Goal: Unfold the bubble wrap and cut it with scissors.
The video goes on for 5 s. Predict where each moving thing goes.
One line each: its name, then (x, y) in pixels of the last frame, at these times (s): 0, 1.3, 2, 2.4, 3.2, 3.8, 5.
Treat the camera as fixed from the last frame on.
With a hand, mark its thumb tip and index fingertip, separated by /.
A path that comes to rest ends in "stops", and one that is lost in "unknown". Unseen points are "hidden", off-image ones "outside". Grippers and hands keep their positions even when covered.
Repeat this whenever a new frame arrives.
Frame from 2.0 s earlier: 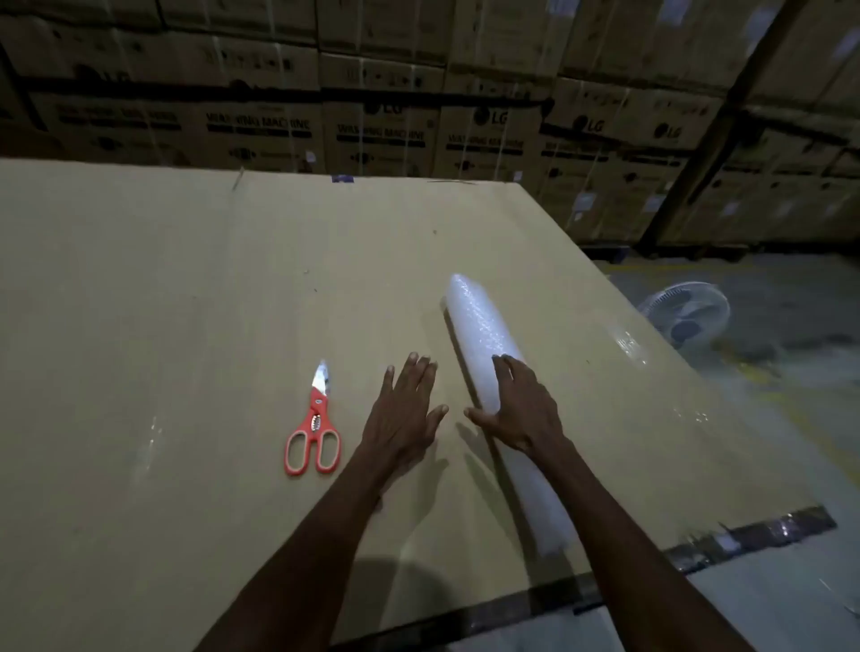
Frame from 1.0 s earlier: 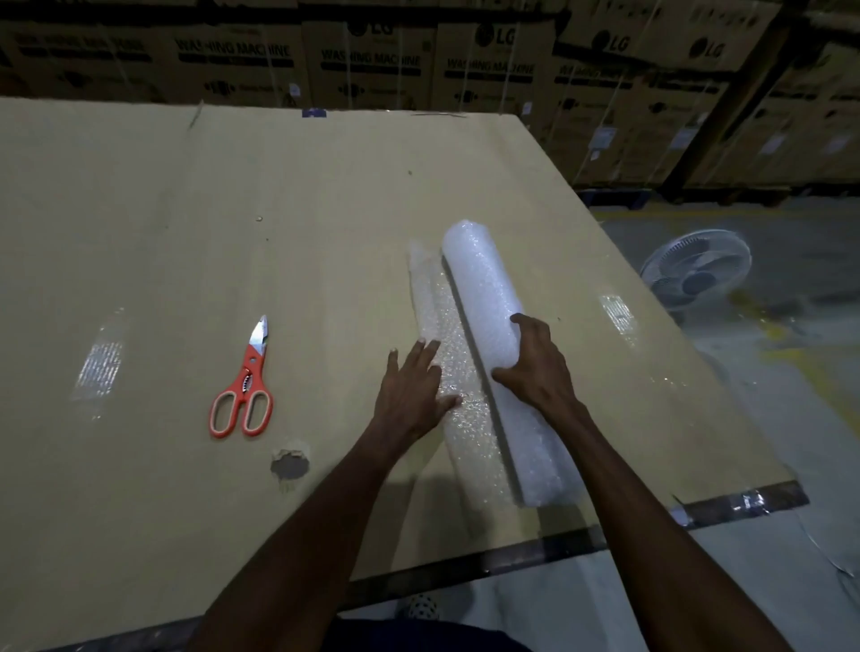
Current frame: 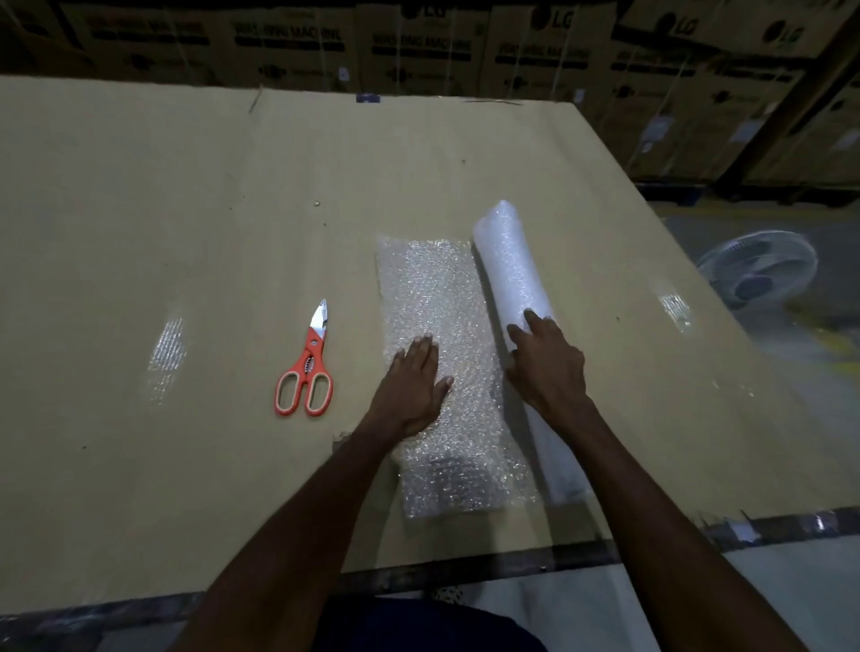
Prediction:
bubble wrap roll: (481, 343) (463, 359) (458, 358) (458, 358) (458, 358) (447, 356) (452, 352)
orange-handled scissors: (309, 362) (309, 362) (309, 362) (301, 354) (305, 383) (465, 545) (477, 584)
left hand: (449, 376)/(433, 342) (376, 386)/(363, 349) (265, 385)/(258, 365) (205, 401)/(210, 377) (228, 402)/(234, 375) (375, 460)/(358, 416) (383, 459)/(361, 408)
right hand: (519, 357)/(514, 331) (499, 375)/(523, 312) (322, 386)/(342, 342) (257, 373)/(285, 375) (260, 434)/(267, 418) (459, 573)/(441, 594) (460, 633)/(455, 648)

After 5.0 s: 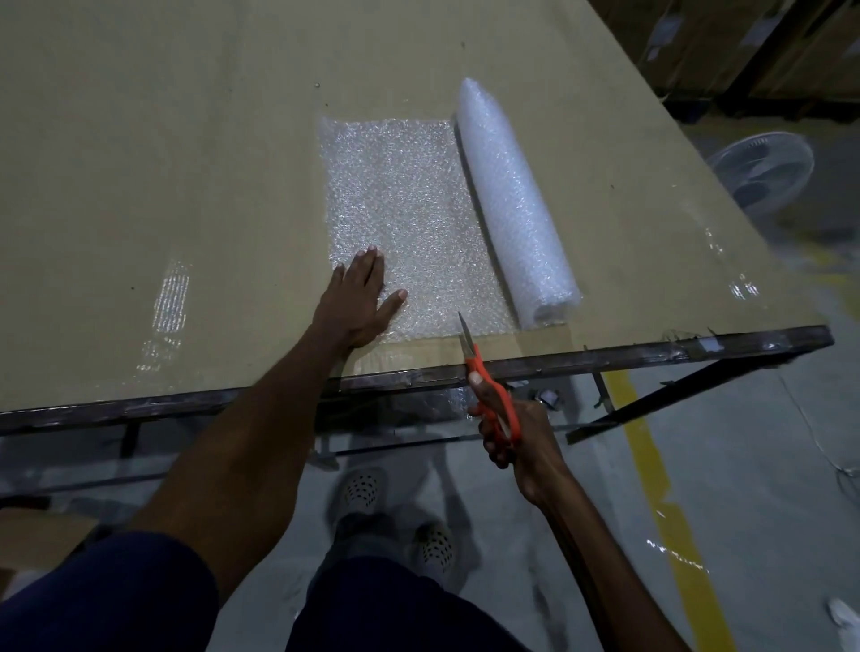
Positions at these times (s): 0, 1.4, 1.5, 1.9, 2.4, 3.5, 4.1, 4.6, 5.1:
orange-handled scissors: (484, 376) (479, 370) (475, 362) (474, 350) (473, 346) (473, 349) (466, 333) stops
right hand: (473, 378)/(467, 415) (460, 368)/(461, 400) (458, 358)/(458, 391) (456, 345)/(456, 380) (457, 344)/(460, 381) (452, 347)/(459, 379) (443, 328)/(453, 362) (441, 319)/(451, 354) (442, 329)/(453, 361)

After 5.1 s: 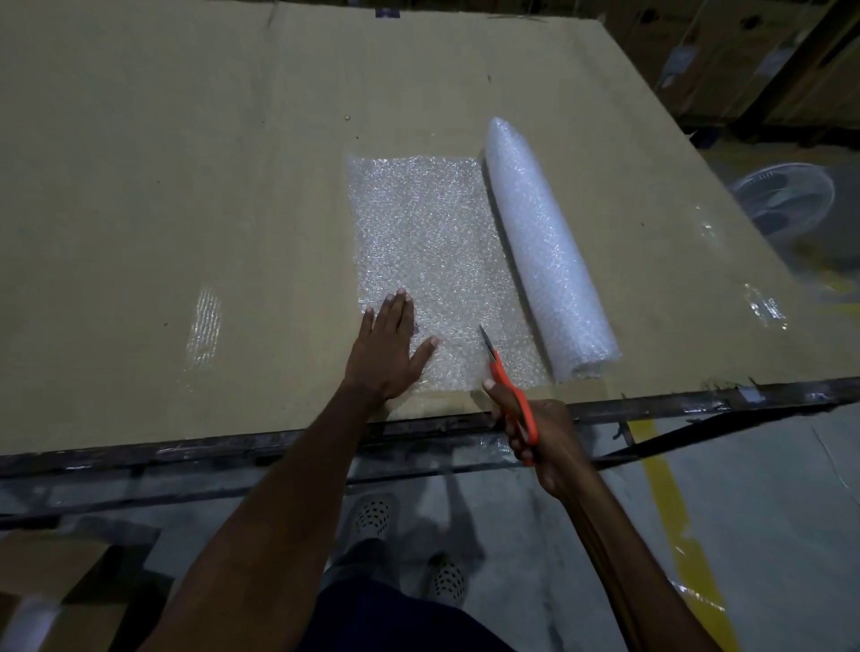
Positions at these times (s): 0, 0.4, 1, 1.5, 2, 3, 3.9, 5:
orange-handled scissors: (504, 383) (506, 384) (507, 381) (503, 378) (503, 382) (500, 396) (493, 381) (489, 370)
left hand: (433, 339)/(405, 301) (432, 341)/(406, 301) (451, 320)/(417, 280) (448, 323)/(416, 281) (447, 321)/(416, 280) (445, 330)/(414, 287) (444, 331)/(413, 287) (455, 344)/(413, 285)
right hand: (483, 381)/(492, 413) (487, 380)/(489, 412) (489, 381)/(495, 414) (482, 380)/(492, 412) (481, 383)/(491, 415) (481, 402)/(489, 434) (472, 381)/(482, 413) (469, 370)/(477, 403)

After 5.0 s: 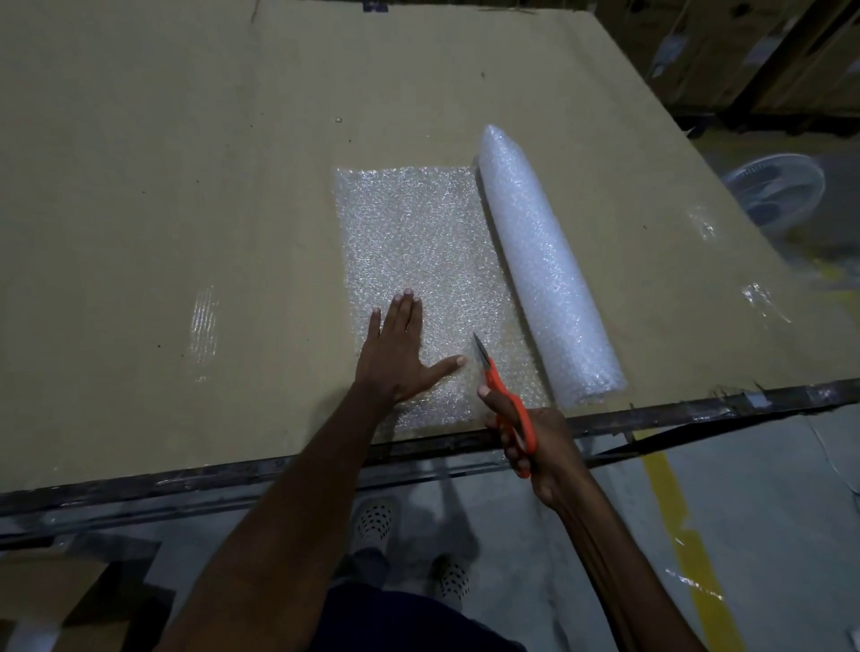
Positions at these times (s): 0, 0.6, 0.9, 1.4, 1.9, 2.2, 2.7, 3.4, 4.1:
orange-handled scissors: (499, 389) (495, 374) (492, 372) (490, 358) (489, 356) (489, 357) (481, 345) (475, 340) (474, 329)
left hand: (460, 358)/(415, 297) (462, 360)/(415, 298) (461, 359)/(414, 298) (461, 359)/(414, 298) (435, 300)/(410, 263) stops
right hand: (478, 390)/(487, 422) (475, 371)/(482, 407) (471, 371)/(484, 405) (469, 358)/(485, 392) (468, 361)/(483, 393) (468, 360)/(481, 393) (461, 345)/(478, 379) (456, 343)/(475, 376) (455, 326)/(471, 363)

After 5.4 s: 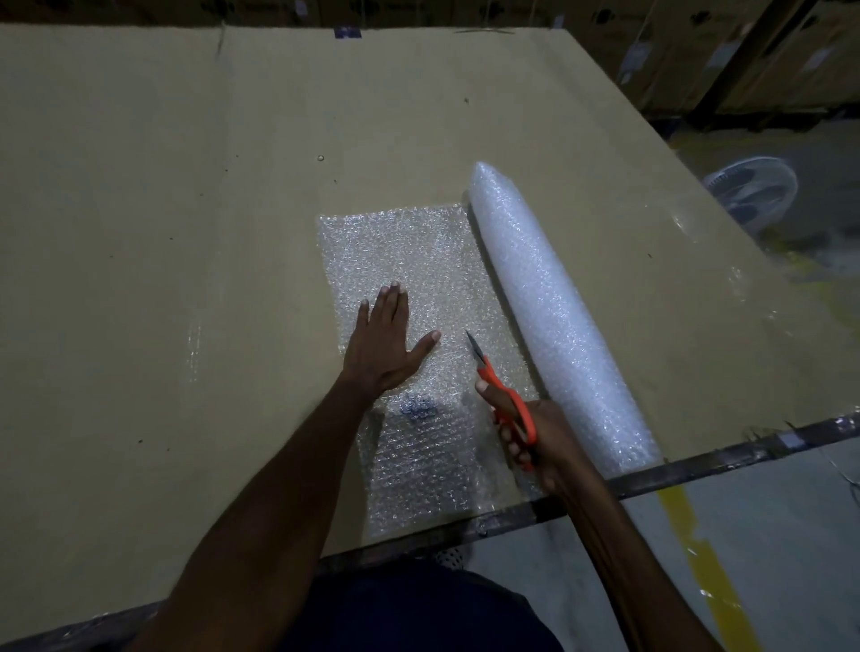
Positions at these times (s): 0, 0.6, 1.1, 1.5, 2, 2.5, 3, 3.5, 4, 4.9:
orange-handled scissors: (494, 383) (491, 381) (489, 373) (483, 364) (481, 354) (475, 341) (471, 333) (468, 327) (463, 322) (458, 308)
left hand: (435, 333)/(400, 291) (434, 333)/(399, 291) (432, 334)/(399, 290) (433, 334)/(398, 291) (433, 335)/(398, 291) (421, 301)/(388, 264) (418, 305)/(388, 267) stops
right hand: (476, 384)/(490, 418) (472, 383)/(488, 416) (471, 375)/(483, 406) (466, 366)/(479, 398) (463, 356)/(476, 386) (457, 341)/(469, 374) (453, 334)/(464, 369) (450, 328)/(459, 361) (446, 325)/(456, 356) (441, 311)/(448, 341)

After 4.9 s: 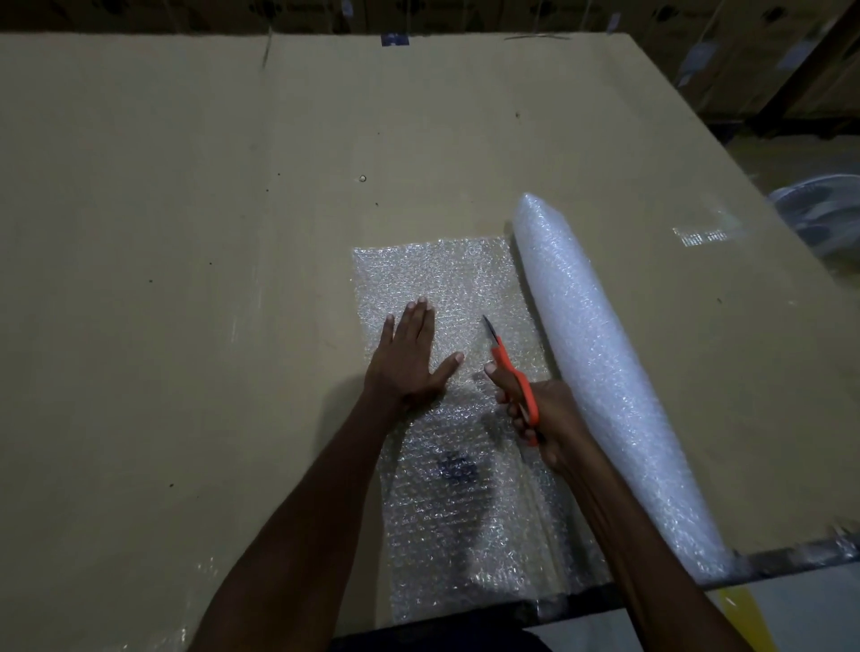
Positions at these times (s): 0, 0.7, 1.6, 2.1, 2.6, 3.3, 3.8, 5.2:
bubble wrap roll: (529, 398) (529, 397) (526, 391) (522, 389) (520, 388) (515, 378) (512, 377) (511, 371)
orange-handled scissors: (507, 364) (499, 346) (497, 329) (489, 319) (488, 314) (486, 299) (483, 292) (475, 276)
left hand: (458, 355)/(427, 307) (457, 354)/(427, 306) (448, 305)/(425, 270) (444, 312)/(422, 272) (443, 313)/(423, 273) (442, 298)/(419, 259) (442, 296)/(415, 261) (439, 300)/(414, 264)
right hand: (488, 367)/(494, 399) (479, 344)/(488, 377) (479, 328)/(489, 364) (471, 321)/(477, 352) (469, 315)/(479, 347) (469, 299)/(479, 332) (464, 293)/(474, 325) (456, 276)/(468, 305)

